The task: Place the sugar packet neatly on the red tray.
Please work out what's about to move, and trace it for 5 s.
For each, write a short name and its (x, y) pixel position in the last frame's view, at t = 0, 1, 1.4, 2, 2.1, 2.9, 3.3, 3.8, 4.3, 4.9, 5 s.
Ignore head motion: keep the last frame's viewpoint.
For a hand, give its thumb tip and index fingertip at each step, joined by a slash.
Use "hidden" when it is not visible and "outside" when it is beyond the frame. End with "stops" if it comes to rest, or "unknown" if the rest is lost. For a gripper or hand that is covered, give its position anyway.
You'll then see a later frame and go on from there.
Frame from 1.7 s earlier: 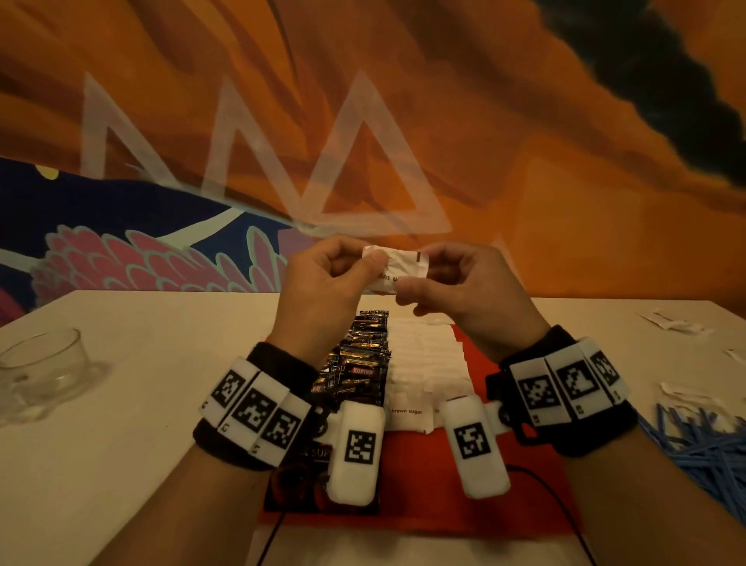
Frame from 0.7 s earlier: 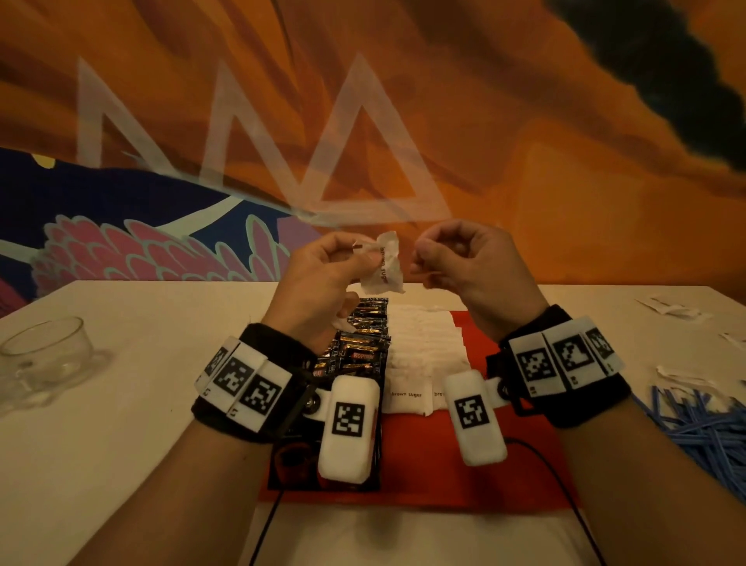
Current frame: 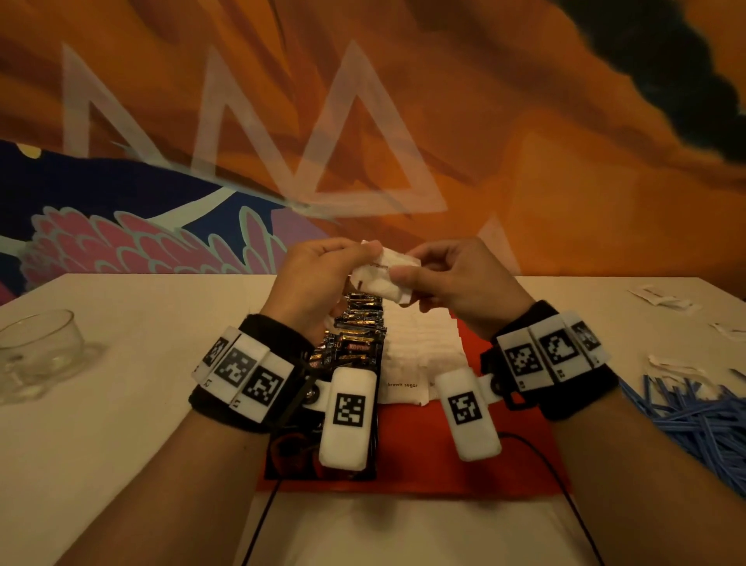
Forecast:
white brown-sugar packet: (385, 275) (445, 395) stops
white brown-sugar packet: hidden (328, 312) (331, 299) (353, 270) (364, 272) (405, 266) (387, 247) (401, 260) (410, 361) (404, 395) (402, 397)
left hand: (377, 245)/(379, 262) (367, 232)/(374, 250) (349, 220)/(368, 250) (338, 261)/(359, 232) (351, 269)/(372, 233) (389, 274)/(396, 253) (383, 260)/(393, 231) (398, 258)/(406, 232) (352, 244)/(365, 228) (347, 227)/(362, 218) (345, 223)/(359, 215)
right hand: (390, 275)/(393, 274) (437, 389)/(453, 362) (424, 403)/(421, 384) (344, 285)/(355, 267) (356, 282)/(371, 267) (405, 254)/(419, 233) (400, 249)/(405, 241) (414, 247)/(416, 249) (416, 355)/(425, 352) (407, 388)/(427, 389) (407, 391)/(423, 375)

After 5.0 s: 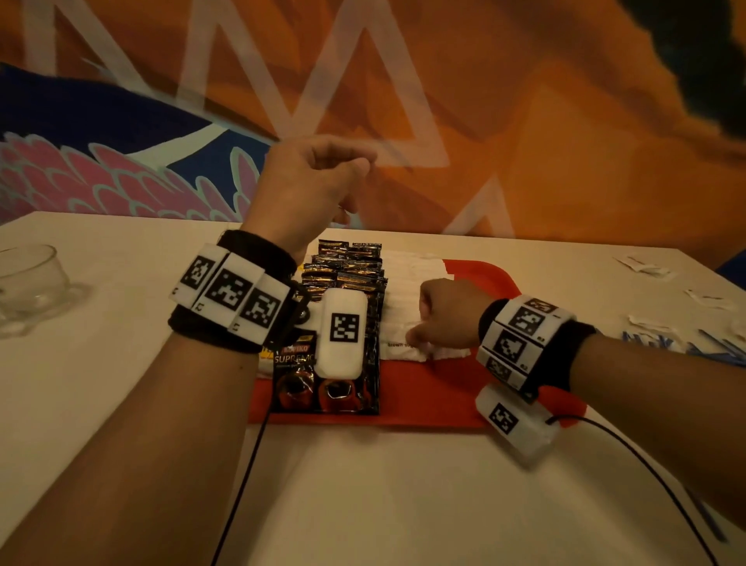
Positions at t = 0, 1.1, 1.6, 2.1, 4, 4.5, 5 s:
left hand: (361, 161)/(377, 152) (390, 175)/(402, 174) unknown
right hand: (407, 337)/(423, 323) (618, 223)/(613, 217) unknown

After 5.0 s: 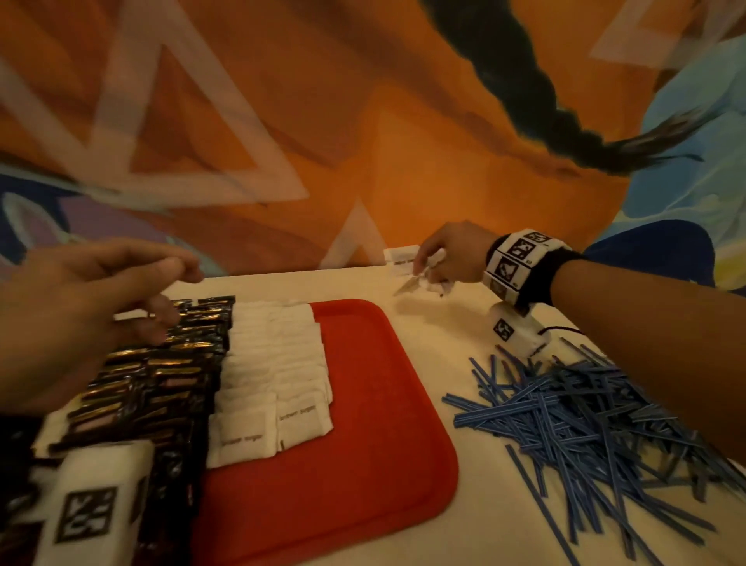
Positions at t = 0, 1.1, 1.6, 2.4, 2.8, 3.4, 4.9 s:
bunch of white sugar packets: hidden (72, 251) (90, 251) (80, 258) (107, 263) (57, 250) outside
white brown-sugar packet: hidden hidden hidden (96, 253) (94, 232) (60, 234) (269, 445)

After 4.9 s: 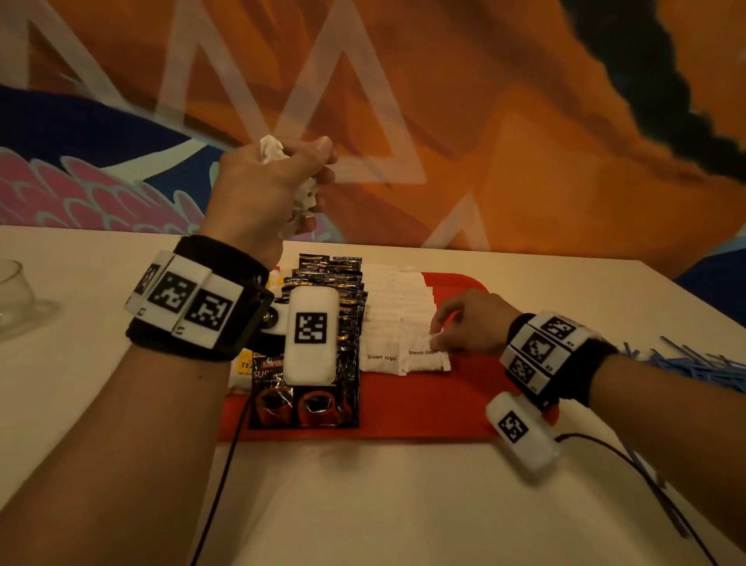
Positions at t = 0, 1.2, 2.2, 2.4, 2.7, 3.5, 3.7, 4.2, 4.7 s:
bunch of white sugar packets: (291, 181) (344, 227) (323, 184) (332, 199) (342, 202) (331, 193) (320, 185) (308, 173) (308, 174)
white brown-sugar packet: hidden hidden (381, 191) (388, 213) (400, 205) (395, 221) (392, 258) (386, 362) (374, 367)
left hand: (328, 137)/(330, 156) (331, 145)/(368, 222) (373, 188)/(365, 190) (381, 213)/(377, 215) (393, 206)/(384, 214) (374, 191)/(369, 212) (361, 177)/(363, 206) (354, 161)/(357, 188) (353, 161)/(356, 189)
right hand: (426, 344)/(431, 335) (367, 214)/(376, 207) (377, 232)/(390, 200) (380, 217)/(382, 198) (414, 195)/(417, 194) (392, 223)/(400, 183) (392, 261)/(402, 259) (380, 359)/(383, 346) (380, 362)/(375, 355)

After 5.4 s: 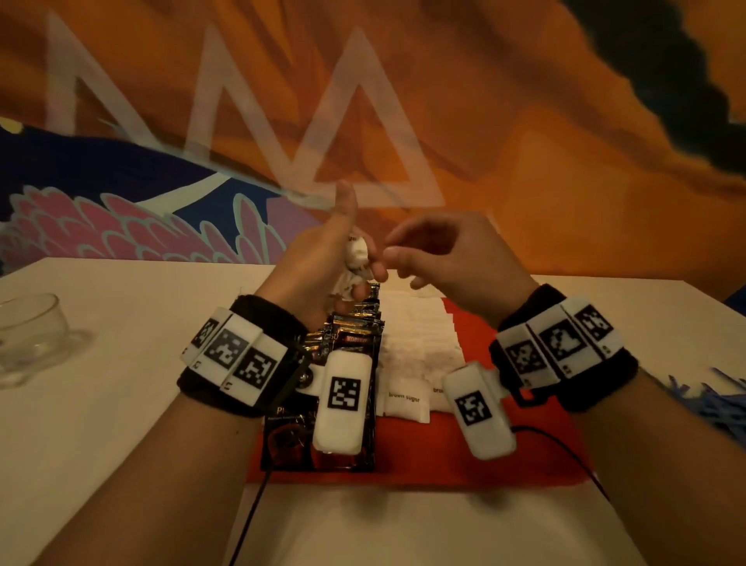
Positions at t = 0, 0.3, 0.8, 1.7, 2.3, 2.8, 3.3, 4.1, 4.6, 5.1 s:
bunch of white sugar packets: (354, 264) (361, 259) (362, 261) (351, 242) (341, 233) (346, 237) (339, 233) (362, 264) (367, 276) (359, 255)
white brown-sugar packet: hidden hidden (396, 221) (415, 218) (414, 232) (450, 388) (448, 409) stops
left hand: (346, 179)/(377, 252) (354, 177)/(397, 252) (391, 216)/(394, 243) (406, 235)/(403, 235) (380, 210)/(383, 208) (375, 198)/(378, 210) (364, 193)/(371, 201) (358, 204)/(372, 237) (376, 225)/(383, 245) (397, 226)/(395, 250)
right hand: (384, 252)/(387, 246) (357, 286)/(366, 249) (402, 244)/(407, 237) (425, 210)/(419, 210) (411, 240)/(409, 245) (449, 382)/(462, 386) (434, 398)/(438, 377) (371, 256)/(387, 250) (391, 251)/(399, 251) (397, 254)/(401, 259)

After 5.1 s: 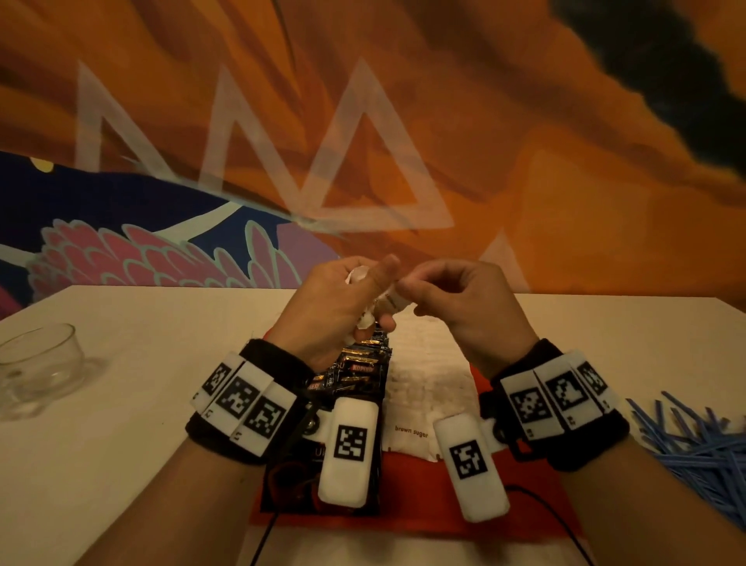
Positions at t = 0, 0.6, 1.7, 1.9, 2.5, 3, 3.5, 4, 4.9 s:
bunch of white sugar packets: (360, 286) (348, 267) (351, 270) (353, 271) (356, 312) (350, 303) (354, 302) (365, 308) (354, 308)
white brown-sugar packet: (393, 300) (403, 272) (406, 279) (410, 283) (414, 405) (408, 450) (401, 455) (411, 451) (411, 451)
left hand: (397, 257)/(398, 279) (389, 253)/(393, 262) (394, 263)/(396, 260) (394, 267)/(398, 264) (389, 264)/(389, 293) (381, 255)/(383, 284) (379, 248)/(386, 283) (357, 224)/(394, 273) (382, 254)/(388, 262)
right hand: (400, 283)/(404, 289) (391, 292)/(397, 282) (416, 269)/(426, 269) (427, 252)/(416, 273) (420, 393)/(429, 394) (417, 439)/(431, 422) (411, 450)/(385, 435) (389, 278)/(393, 273) (400, 293)/(408, 274)

